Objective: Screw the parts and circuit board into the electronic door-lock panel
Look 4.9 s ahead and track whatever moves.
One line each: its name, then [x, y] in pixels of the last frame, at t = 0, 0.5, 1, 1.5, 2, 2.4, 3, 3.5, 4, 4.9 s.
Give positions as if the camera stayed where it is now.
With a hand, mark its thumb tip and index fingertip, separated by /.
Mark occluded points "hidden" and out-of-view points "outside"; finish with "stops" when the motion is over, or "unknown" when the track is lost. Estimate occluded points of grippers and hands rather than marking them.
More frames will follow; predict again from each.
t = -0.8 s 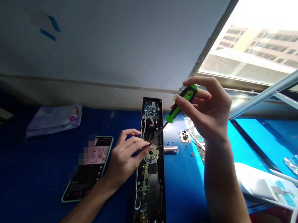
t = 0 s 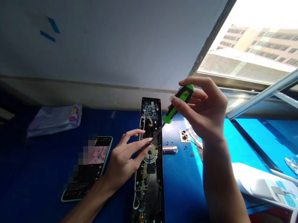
green and black screwdriver: [173, 110] [170, 112] [166, 112] [181, 101] [186, 97] [186, 99] [187, 98] [189, 97] [184, 99] [180, 102]
small black screw: [150, 143] [150, 145] [148, 144] [157, 132] [162, 129] [164, 127] [166, 126] [167, 128] [164, 127] [159, 128]
left hand: [148, 144]/[152, 139] [149, 146]/[152, 141] [147, 144]/[148, 140] [140, 137]/[142, 126] [142, 136]/[137, 124] [141, 137]/[135, 125] [142, 137]/[135, 128] [141, 134]/[134, 124] [146, 139]/[147, 128] [146, 139]/[148, 129]
right hand: [172, 101]/[181, 89] [166, 109]/[174, 91] [159, 119]/[166, 86] [172, 118]/[202, 67] [177, 114]/[212, 63] [181, 111]/[206, 63] [178, 108]/[201, 66] [182, 108]/[202, 66] [177, 112]/[205, 65] [170, 115]/[191, 72]

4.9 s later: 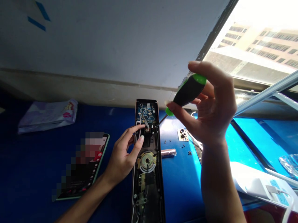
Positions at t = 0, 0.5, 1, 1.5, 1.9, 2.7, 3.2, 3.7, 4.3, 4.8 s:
green and black screwdriver: [180, 100] [179, 99] [177, 99] [171, 101] [168, 102] [174, 103] [182, 107] [181, 104] [168, 102] [171, 102]
small black screw: [156, 127] [155, 127] [157, 123] [153, 123] [154, 123] [153, 121] [157, 122] [157, 122] [152, 124] [152, 124]
right hand: [169, 114]/[193, 67] [172, 110]/[194, 65] [168, 106]/[189, 68] [162, 107]/[176, 73] [161, 112]/[174, 72] [180, 105]/[182, 79] [176, 104]/[180, 96] [179, 109]/[175, 91] [164, 108]/[169, 77] [183, 101]/[179, 69]

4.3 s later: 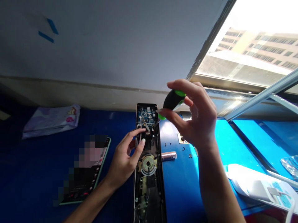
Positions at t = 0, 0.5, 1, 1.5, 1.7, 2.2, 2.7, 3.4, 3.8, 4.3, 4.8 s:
green and black screwdriver: [168, 107] [170, 107] [170, 111] [174, 109] [173, 107] [175, 109] [173, 111] [176, 114] [172, 114] [195, 107] [182, 124]
left hand: [145, 140]/[146, 131] [146, 140]/[147, 131] [144, 140]/[146, 130] [144, 140]/[145, 130] [144, 140]/[145, 130] [144, 140]/[144, 129] [144, 140]/[144, 128] [144, 140]/[144, 129] [144, 140]/[144, 130] [145, 141]/[144, 125] [166, 145]/[169, 140]
right hand: [164, 112]/[167, 85] [181, 106]/[176, 79] [173, 110]/[176, 85] [173, 109]/[178, 86] [184, 105]/[181, 82] [174, 108]/[182, 86] [180, 107]/[180, 86] [172, 115]/[178, 95] [172, 123]/[177, 94] [190, 112]/[204, 85] [177, 124]/[177, 118]

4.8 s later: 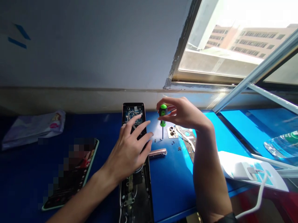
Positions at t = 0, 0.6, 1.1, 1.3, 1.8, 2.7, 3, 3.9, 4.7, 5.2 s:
green and black screwdriver: [163, 118] [169, 109] [142, 105] [142, 105] [141, 106] [134, 100] [124, 105] [104, 118] [107, 120] [112, 120]
small black screw: [162, 139] [158, 141] [128, 140] [126, 142] [130, 144] [122, 141] [122, 136] [117, 138] [118, 138] [119, 137]
left hand: [150, 140]/[154, 135] [136, 141]/[142, 134] [126, 146]/[128, 138] [125, 145]/[128, 140] [125, 145]/[127, 146] [122, 144]/[123, 135] [124, 144]/[123, 129] [127, 144]/[125, 128] [128, 144]/[128, 130] [128, 144]/[128, 131]
right hand: [159, 119]/[158, 113] [164, 106]/[163, 91] [139, 97]/[148, 82] [142, 96]/[148, 83] [142, 99]/[144, 83] [131, 106]/[138, 69] [126, 116]/[120, 82] [120, 118]/[93, 88] [119, 119]/[95, 96] [114, 121]/[98, 98]

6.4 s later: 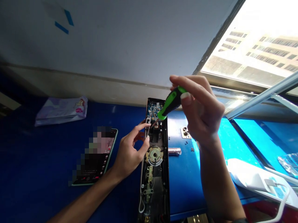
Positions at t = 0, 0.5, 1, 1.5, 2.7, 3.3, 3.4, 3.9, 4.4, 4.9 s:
green and black screwdriver: [168, 107] [167, 108] [173, 108] [172, 106] [164, 113] [191, 121] [188, 120] [180, 121] [203, 115] [208, 115]
small black screw: [150, 128] [152, 127] [154, 126] [158, 126] hidden hidden hidden hidden hidden hidden
small black screw: hidden hidden hidden hidden hidden [178, 146] [178, 146] [176, 144] [196, 154] [175, 150]
left hand: [150, 138]/[151, 126] [149, 138]/[150, 126] [149, 138]/[150, 127] [149, 138]/[150, 127] [149, 137]/[146, 124] [166, 144]/[171, 139] [164, 144]/[171, 139] [160, 146]/[167, 142] [165, 148]/[168, 139] [166, 148]/[169, 147]
right hand: [180, 103]/[173, 81] [174, 107]/[169, 82] [167, 112]/[173, 90] [180, 102]/[170, 82] [158, 119]/[148, 99] [185, 124]/[186, 113] [182, 122]/[183, 112] [175, 122]/[175, 113] [197, 108]/[200, 89] [208, 105]/[206, 79]

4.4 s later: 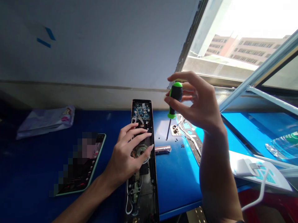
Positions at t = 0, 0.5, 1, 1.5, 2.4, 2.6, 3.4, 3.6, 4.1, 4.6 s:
green and black screwdriver: [173, 105] [171, 103] [170, 102] [170, 100] [165, 98] [160, 103] [149, 113] [154, 115] [150, 115] [148, 115]
small black screw: [167, 139] [153, 142] [150, 143] [145, 135] [142, 137] [143, 134] [140, 140] [141, 139] [133, 139] [131, 142]
left hand: [150, 145]/[152, 136] [150, 145]/[153, 143] [149, 143]/[151, 143] [144, 138]/[146, 138] [145, 139]/[146, 134] [147, 143]/[149, 131] [145, 141]/[145, 124] [144, 140]/[142, 121] stops
right hand: [167, 100]/[166, 83] [162, 92]/[167, 73] [166, 93]/[168, 73] [169, 91]/[170, 71] [160, 107]/[169, 66] [155, 115]/[153, 78] [156, 107]/[140, 87] [151, 119]/[148, 100] [158, 109]/[149, 91] [161, 112]/[146, 85]

